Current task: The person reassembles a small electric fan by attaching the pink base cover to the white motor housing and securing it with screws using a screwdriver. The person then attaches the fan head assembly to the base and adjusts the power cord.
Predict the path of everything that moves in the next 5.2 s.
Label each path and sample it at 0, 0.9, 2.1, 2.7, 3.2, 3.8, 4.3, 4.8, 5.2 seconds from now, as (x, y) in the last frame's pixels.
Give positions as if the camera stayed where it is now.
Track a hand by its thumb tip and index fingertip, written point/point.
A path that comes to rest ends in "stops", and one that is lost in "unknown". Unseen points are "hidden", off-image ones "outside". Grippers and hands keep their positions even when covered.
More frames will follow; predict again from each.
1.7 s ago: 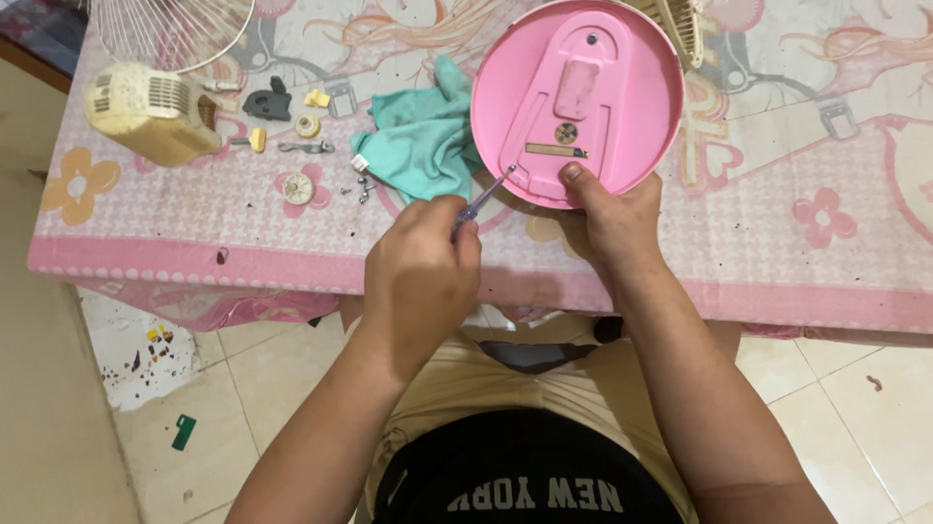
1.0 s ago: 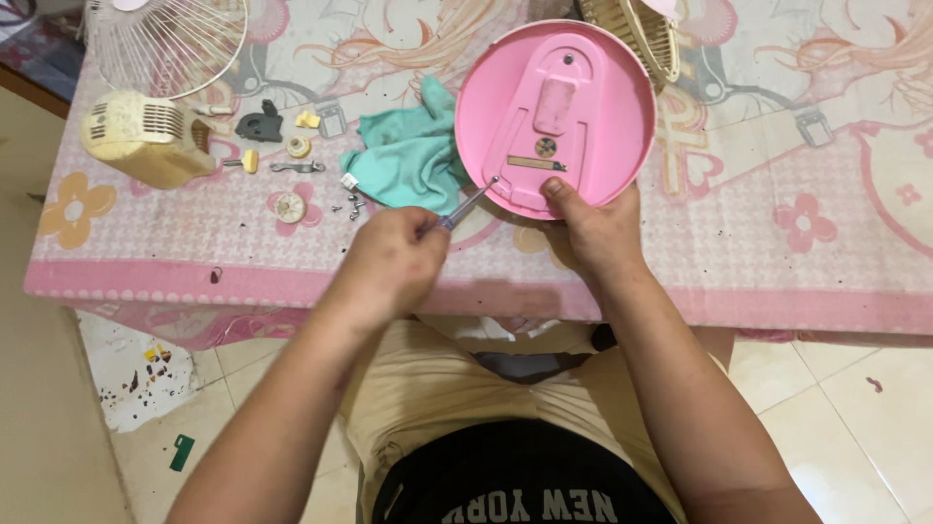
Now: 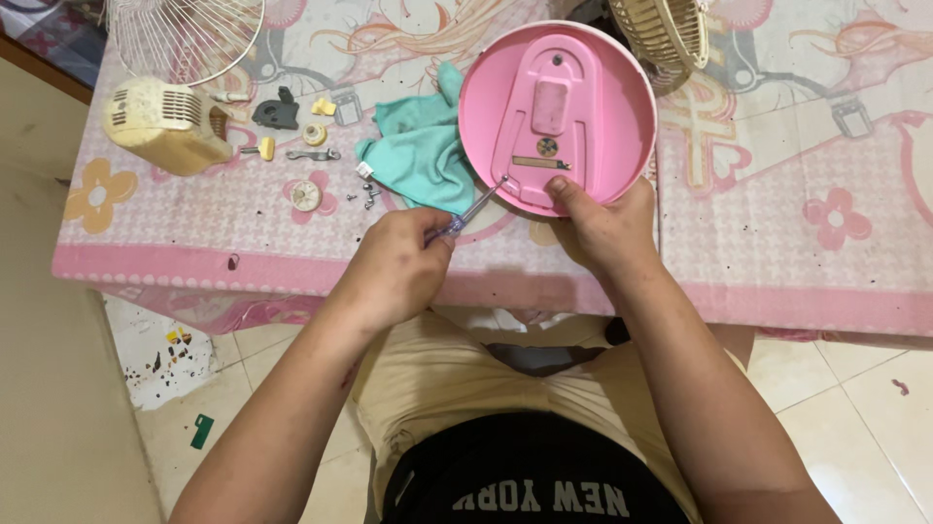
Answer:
purple-handled screwdriver: (462, 220) (461, 216) (463, 216) (460, 217) (465, 216) (466, 216) (471, 207) (453, 218) (476, 197)
left hand: (447, 237)/(452, 224) (450, 224)/(453, 201) (451, 241)/(454, 210) (458, 229)/(462, 217) (457, 229)/(470, 208) (465, 233)/(466, 192) (457, 232)/(462, 206) (448, 219)/(470, 204) (455, 232)/(469, 192)
right hand: (555, 182)/(565, 152) (547, 185)/(551, 165) (550, 185)/(555, 161) (549, 182)/(559, 157) (558, 179)/(566, 149) (550, 182)/(556, 161) stops

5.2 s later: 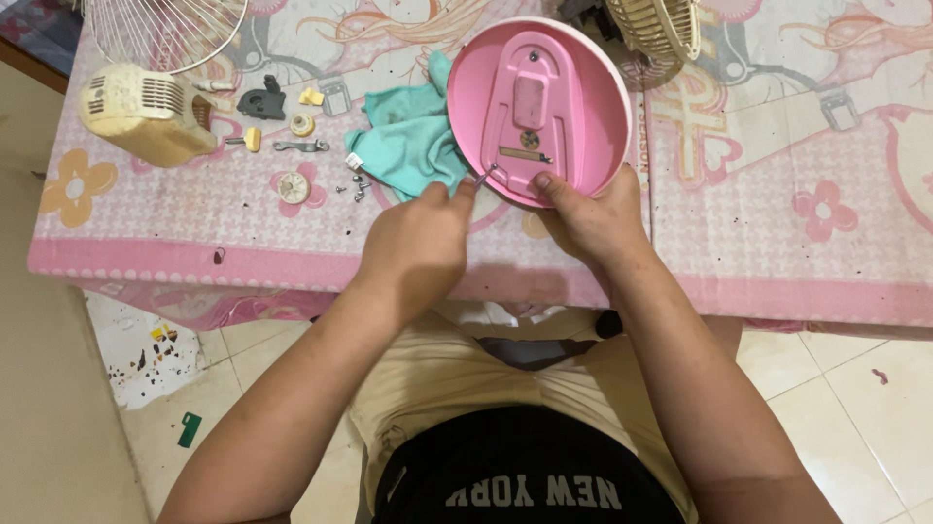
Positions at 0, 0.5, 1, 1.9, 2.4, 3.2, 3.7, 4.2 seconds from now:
purple-handled screwdriver: (472, 189) (459, 205) (452, 206) (461, 197) (454, 204) (459, 196) (464, 197) (464, 204)
left hand: (451, 224)/(465, 185) (460, 218)/(451, 228) (443, 214)/(460, 191) (451, 221)/(447, 214) (442, 217)/(463, 194) (448, 209)/(459, 185) (458, 199)/(464, 212) (465, 215)/(474, 201)

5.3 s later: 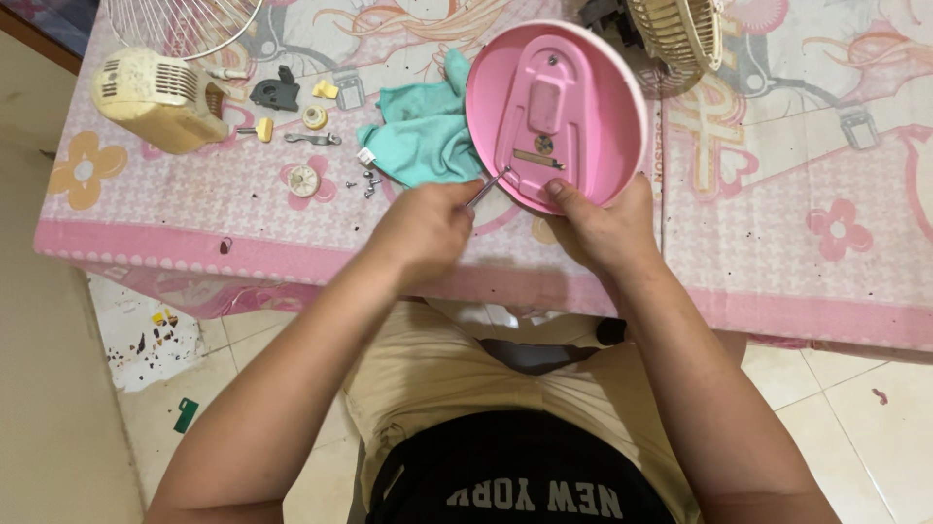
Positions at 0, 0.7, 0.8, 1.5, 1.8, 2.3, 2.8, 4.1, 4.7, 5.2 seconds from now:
pink round fan base: (555, 116) (554, 117) (558, 118) (561, 113) (568, 109) (556, 100) (572, 95) stops
purple-handled screwdriver: (472, 201) (487, 184) (491, 184) (486, 184) (426, 203) (431, 202) (433, 213) stops
left hand: (464, 215)/(487, 182) (467, 217)/(487, 179) (469, 217)/(483, 176) (461, 218)/(482, 184) (431, 215)/(430, 187) (439, 219)/(423, 186) (371, 202)/(359, 183) (373, 202)/(365, 175) (373, 203)/(367, 186) (378, 190)/(375, 184)
right hand: (554, 187)/(564, 159) (553, 186)/(563, 159) (553, 185)/(563, 159) (557, 182)/(565, 153) (570, 177)/(585, 140) (575, 168)/(575, 166) (589, 157)/(583, 152) (606, 162)/(594, 173) stops

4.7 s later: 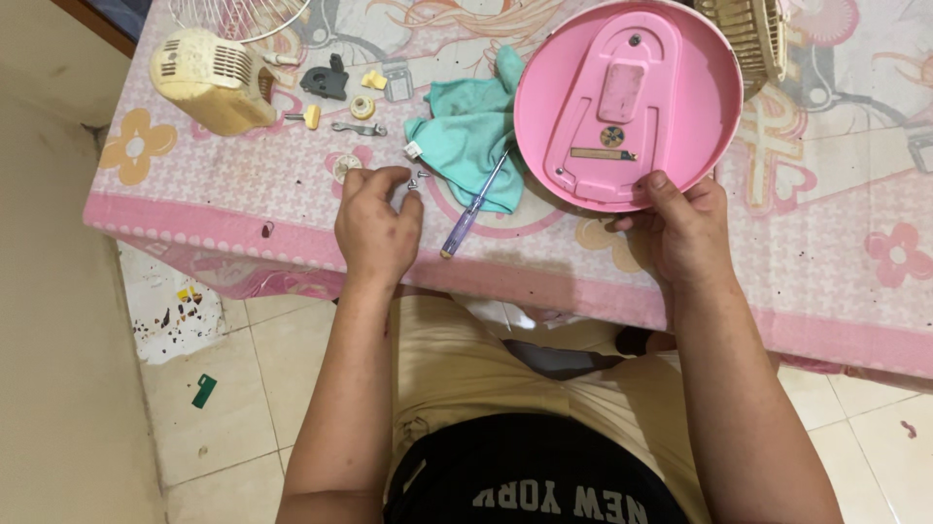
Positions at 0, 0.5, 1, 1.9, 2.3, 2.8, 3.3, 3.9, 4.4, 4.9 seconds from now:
pink round fan base: (628, 105) (626, 105) (623, 107) (623, 107) (622, 108) (621, 110) (621, 107) (619, 110) (616, 108) (607, 108)
small metal screw: hidden hidden hidden hidden hidden (425, 166) (414, 173) (559, 213) (627, 205) (618, 198)
left hand: (413, 192)/(408, 175) (419, 180)/(417, 173) (407, 181)/(406, 182) (384, 177)/(391, 160) (392, 173)/(395, 166) (431, 169)/(432, 157) (405, 173)/(417, 164) (556, 219)/(574, 202) (629, 201)/(639, 196) (619, 196)/(625, 188)

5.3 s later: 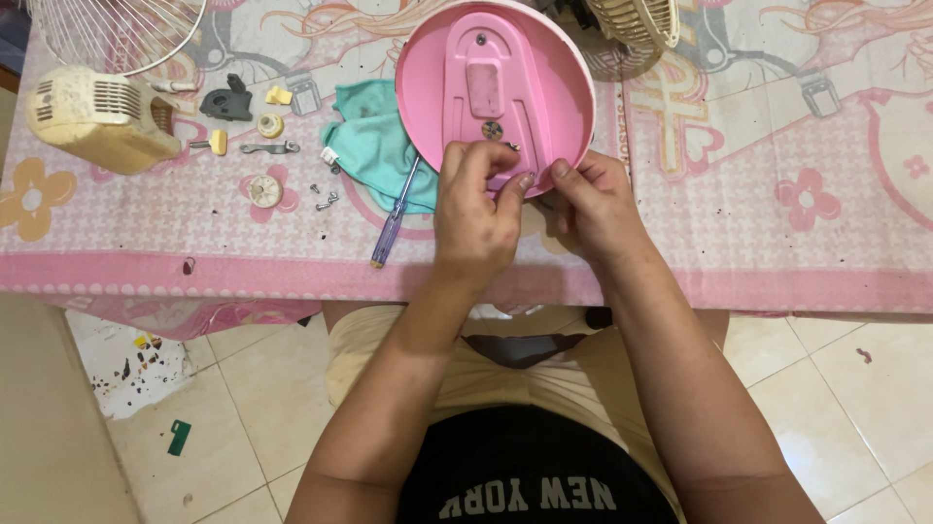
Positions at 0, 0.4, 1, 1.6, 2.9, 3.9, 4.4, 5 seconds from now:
pink round fan base: (496, 99) (492, 102) (492, 101) (495, 100) (483, 107) (480, 107) (468, 103) (468, 106)
purple-handled screwdriver: (397, 213) (397, 213) (397, 213) (397, 213) (481, 226) (492, 213) (475, 215) (467, 218)
small metal screw: (532, 176) (528, 176) (534, 177) (536, 174) (527, 174) (521, 172) (513, 169) (511, 171)
left hand: (523, 176)/(516, 166) (523, 177)/(512, 173) (532, 183)/(526, 173) (511, 198)/(507, 166) (473, 251)/(465, 227) (486, 257)/(486, 218) (473, 239)/(460, 215) (464, 232)/(463, 211)
right hand: (557, 161)/(541, 178) (545, 166)/(528, 170) (546, 162)/(534, 168) (551, 154)/(536, 163) (542, 158)/(529, 167) (542, 162)/(529, 168) (543, 159)/(523, 165) (508, 187)/(505, 177)

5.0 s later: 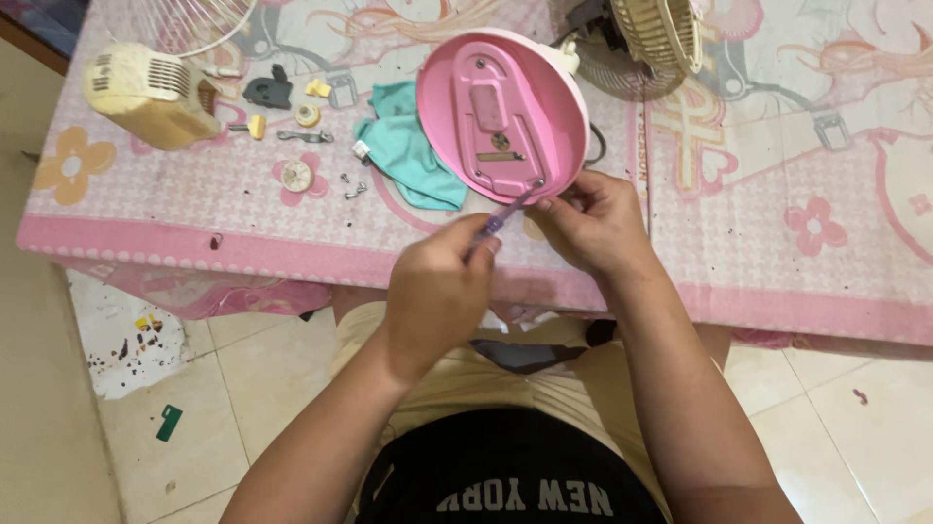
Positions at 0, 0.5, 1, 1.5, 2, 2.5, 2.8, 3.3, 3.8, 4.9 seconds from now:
purple-handled screwdriver: (496, 223) (495, 222) (491, 224) (520, 204) (500, 204) (507, 212) (509, 209) (507, 210) (518, 198) (498, 218)
small metal screw: (539, 182) (536, 185) (533, 184) (543, 180) (550, 165) (547, 165) (543, 166) stops
left hand: (495, 235)/(494, 215) (484, 232)/(497, 236) (484, 243)/(491, 227) (494, 259)/(507, 210) (493, 217)/(503, 199) (511, 231)/(511, 200) (501, 223)/(517, 209) (508, 222)/(510, 203) (501, 238)/(502, 189) (502, 215)/(508, 217)
right hand: (534, 198)/(532, 187) (531, 201)/(531, 189) (528, 201)/(530, 186) (536, 197)/(536, 185) (551, 175)/(545, 157) (547, 179)/(544, 162) stops

